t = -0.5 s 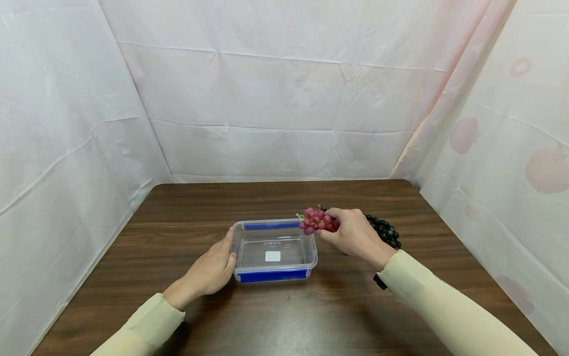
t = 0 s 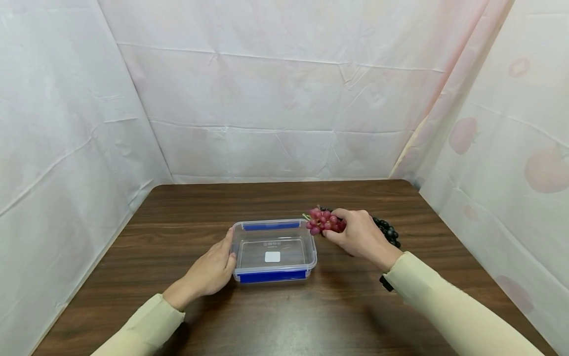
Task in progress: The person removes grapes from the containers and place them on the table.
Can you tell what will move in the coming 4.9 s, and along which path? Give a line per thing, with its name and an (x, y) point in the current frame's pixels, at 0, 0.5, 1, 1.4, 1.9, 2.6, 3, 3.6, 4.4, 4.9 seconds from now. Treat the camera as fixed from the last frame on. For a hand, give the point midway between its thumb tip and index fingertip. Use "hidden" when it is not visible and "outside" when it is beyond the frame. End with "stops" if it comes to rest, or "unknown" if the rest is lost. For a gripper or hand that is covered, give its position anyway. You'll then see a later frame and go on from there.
bunch of red grapes: (327, 222) (331, 224) (336, 230) (338, 234) (339, 240) (339, 248) (338, 250) (338, 253) (339, 254) (342, 259)
right hand: (327, 230) (332, 232) (337, 238) (339, 241) (340, 246) (340, 249) (341, 251) (342, 258) stops

